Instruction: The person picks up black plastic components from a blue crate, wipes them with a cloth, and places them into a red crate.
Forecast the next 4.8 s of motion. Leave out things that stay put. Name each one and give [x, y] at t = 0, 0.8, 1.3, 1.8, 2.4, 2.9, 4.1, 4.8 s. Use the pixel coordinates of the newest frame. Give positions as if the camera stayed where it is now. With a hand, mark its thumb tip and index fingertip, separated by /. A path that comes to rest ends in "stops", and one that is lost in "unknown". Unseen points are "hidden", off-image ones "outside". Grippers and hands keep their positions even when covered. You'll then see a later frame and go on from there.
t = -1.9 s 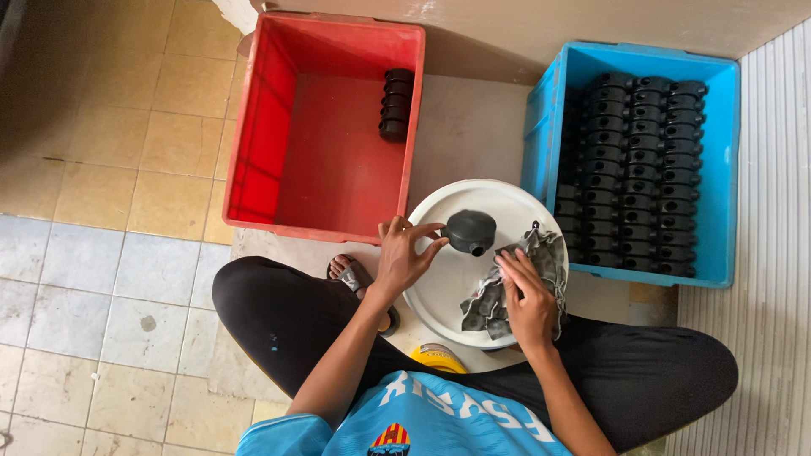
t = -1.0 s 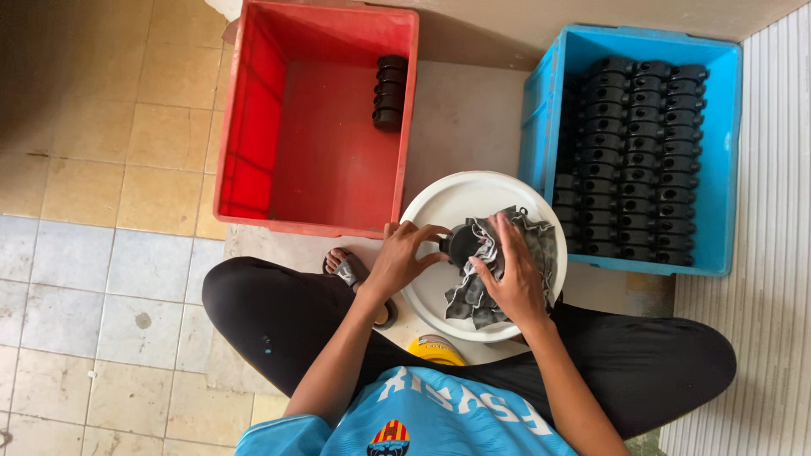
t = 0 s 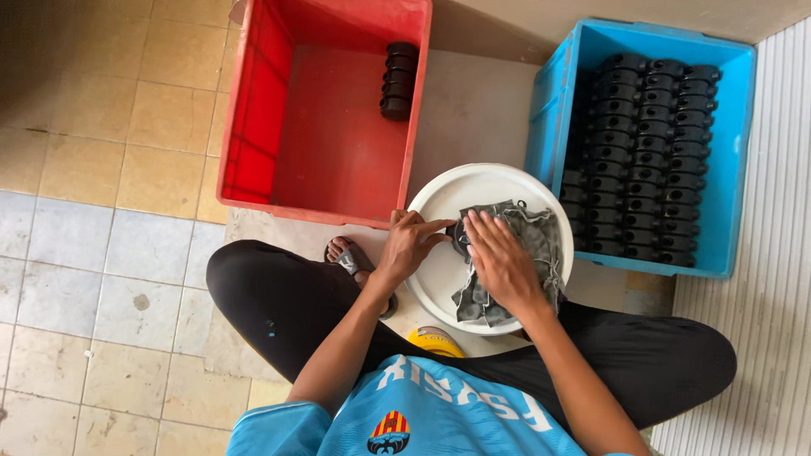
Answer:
black round plastic component: [463, 236] [473, 231] [475, 230] [473, 232] [472, 231] [473, 229] [473, 231] [447, 191]
grey patterned cloth: [509, 262] [514, 272] [516, 273] [516, 269] [516, 263] [515, 272] [513, 273] [531, 244]
left hand: [448, 238]/[452, 222] [449, 239]/[453, 224] [448, 240]/[453, 223] [446, 238]/[452, 223] [448, 239]/[452, 223] [448, 239]/[452, 224] [447, 240]/[452, 223] [424, 203]/[422, 186]
right hand: [468, 249]/[462, 221] [471, 274]/[462, 248] [475, 279]/[464, 252] [488, 265]/[482, 238] [487, 254]/[480, 224] [467, 278]/[460, 249] [471, 287]/[466, 258] [482, 228]/[492, 184]

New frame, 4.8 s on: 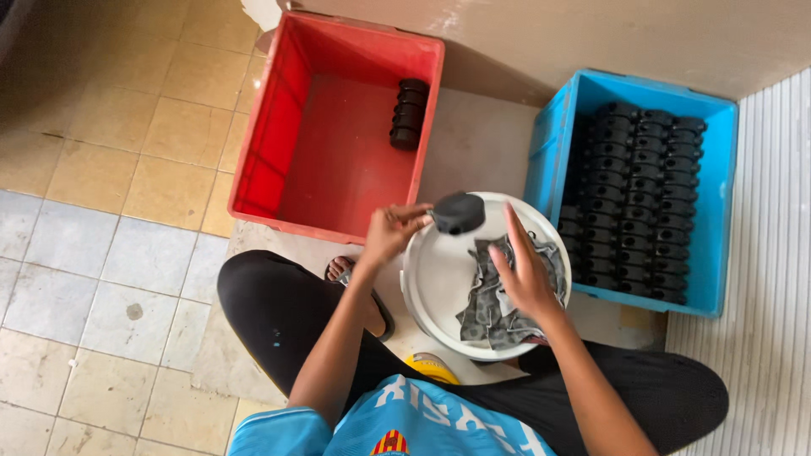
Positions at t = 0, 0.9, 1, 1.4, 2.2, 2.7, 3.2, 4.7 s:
black round plastic component: [459, 213] [392, 151] [395, 149] [407, 151] [410, 154] [412, 154] [413, 154] [413, 146]
left hand: [436, 223]/[435, 206] [377, 154]/[376, 151] [382, 153]/[380, 150] [395, 150]/[395, 152] [397, 150]/[397, 153] [398, 152]/[398, 157] [396, 152]/[396, 155] [581, 205]/[580, 194]
right hand: [492, 248]/[502, 208] [394, 151]/[410, 143] [395, 154]/[414, 144] [400, 159]/[425, 148] [402, 164]/[427, 152] [401, 168]/[425, 153] [402, 172]/[426, 154] [623, 201]/[619, 192]

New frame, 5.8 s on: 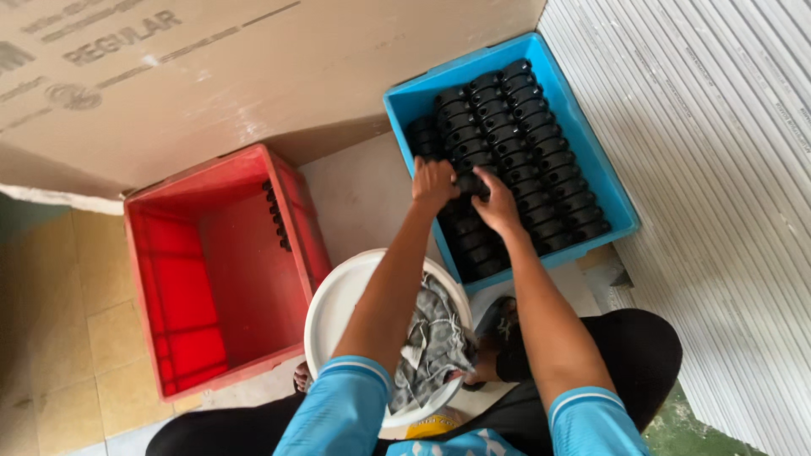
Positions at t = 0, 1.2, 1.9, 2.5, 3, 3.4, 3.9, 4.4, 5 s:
grey patterned cloth: [431, 345] [431, 345] [421, 334] [408, 337] [407, 335] [408, 334] [408, 326] [406, 335] [409, 336]
black round plastic component: [470, 185] [314, 318] [328, 322] [343, 323] [347, 327] [345, 326] [342, 322] [345, 317] [352, 317]
left hand: [457, 187]/[451, 182] [290, 327]/[288, 317] [309, 342]/[303, 322] [328, 337]/[322, 320] [332, 335]/[328, 318] stops
right hand: [474, 197]/[473, 165] [334, 340]/[331, 287] [381, 325]/[367, 309] [353, 356]/[334, 336] [342, 354]/[321, 338] [347, 352]/[326, 337] [343, 346]/[325, 324] [329, 377]/[312, 347] [348, 390]/[329, 358]

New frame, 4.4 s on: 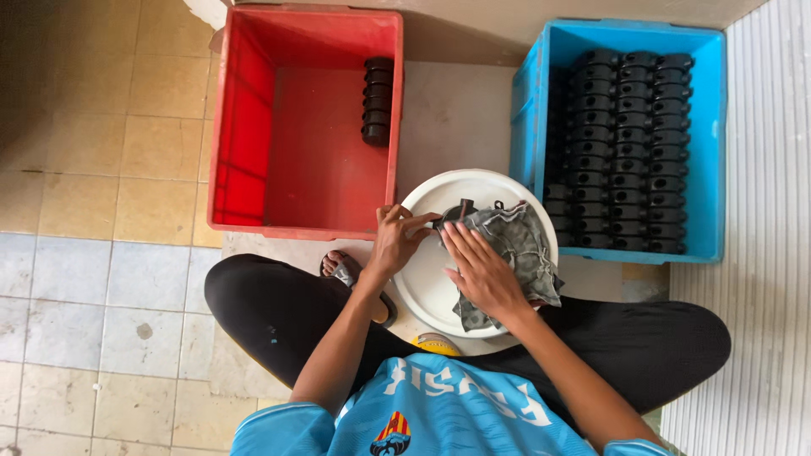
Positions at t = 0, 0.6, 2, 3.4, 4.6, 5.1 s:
grey patterned cloth: [507, 262] [509, 264] [507, 253] [510, 272] [501, 265] [489, 246]
left hand: [434, 230]/[437, 215] [436, 232]/[439, 215] [437, 232]/[438, 215] [437, 231]/[437, 215] [441, 248]/[424, 222] [435, 234]/[434, 218]
right hand: [441, 267]/[440, 233] [458, 285]/[455, 249] [465, 260]/[463, 221] [473, 289]/[473, 255] [514, 234]/[517, 229] [444, 236]/[443, 214]

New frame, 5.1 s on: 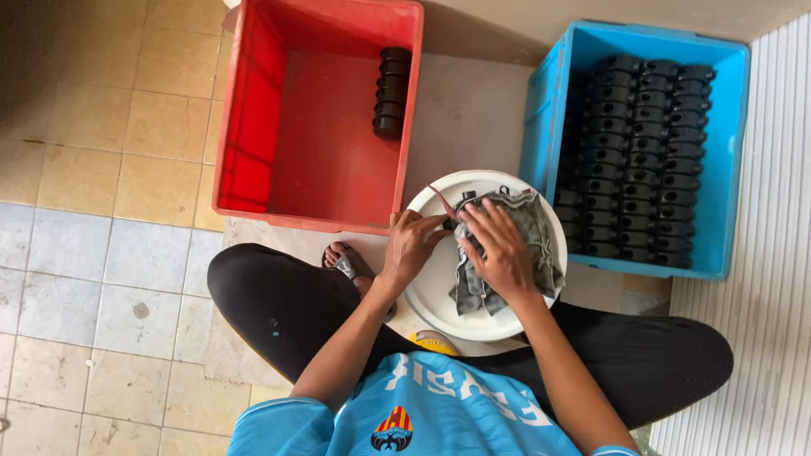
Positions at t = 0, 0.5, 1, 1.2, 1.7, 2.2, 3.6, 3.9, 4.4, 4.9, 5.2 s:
grey patterned cloth: [506, 251] [509, 264] [506, 258] [505, 256] [504, 256] [511, 272] [505, 263] [506, 257] [507, 268] [505, 285] [514, 265]
left hand: [446, 233]/[447, 217] [445, 232]/[448, 216] [441, 232]/[448, 218] [442, 233]/[450, 216] [443, 233]/[449, 218] [447, 232]/[449, 217] [447, 232]/[449, 217] [448, 231]/[450, 216] [447, 232]/[450, 217] [446, 232]/[448, 217] [437, 221]/[433, 202]
right hand: [458, 237]/[458, 215] [472, 258]/[466, 229] [463, 247]/[453, 222] [464, 241]/[454, 220] [467, 242]/[457, 218] [464, 269]/[456, 240] [475, 269]/[480, 226] [464, 242]/[468, 204] [468, 260]/[482, 221] [454, 294]/[466, 254] [492, 268]/[492, 235]

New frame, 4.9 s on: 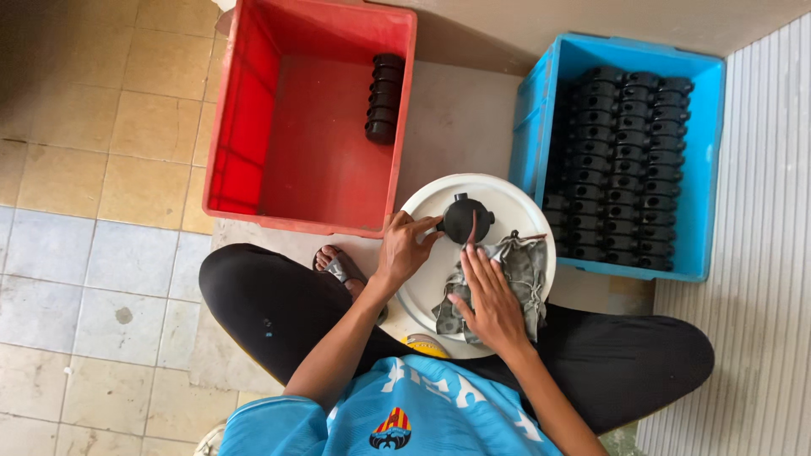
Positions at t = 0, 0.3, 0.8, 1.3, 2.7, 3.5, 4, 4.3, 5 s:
grey patterned cloth: [497, 286] [506, 265] stops
black round plastic component: [466, 220] [457, 205] [354, 137] [371, 143] [384, 146] [383, 146] [380, 144] [380, 146] [380, 151]
left hand: [439, 233]/[441, 218] [431, 222]/[426, 203] [331, 143]/[322, 132] [350, 133]/[341, 131] [371, 146]/[361, 137] [373, 152]/[362, 137] [372, 155]/[363, 139] [368, 158]/[363, 142] [367, 163]/[362, 140]
right hand: [448, 294]/[459, 254] [485, 268]/[484, 235] [383, 161]/[373, 117] [378, 163]/[397, 146] [380, 171]/[397, 159] [380, 171]/[394, 158] [376, 169]/[389, 155] [375, 173]/[387, 160] [375, 179]/[386, 165]

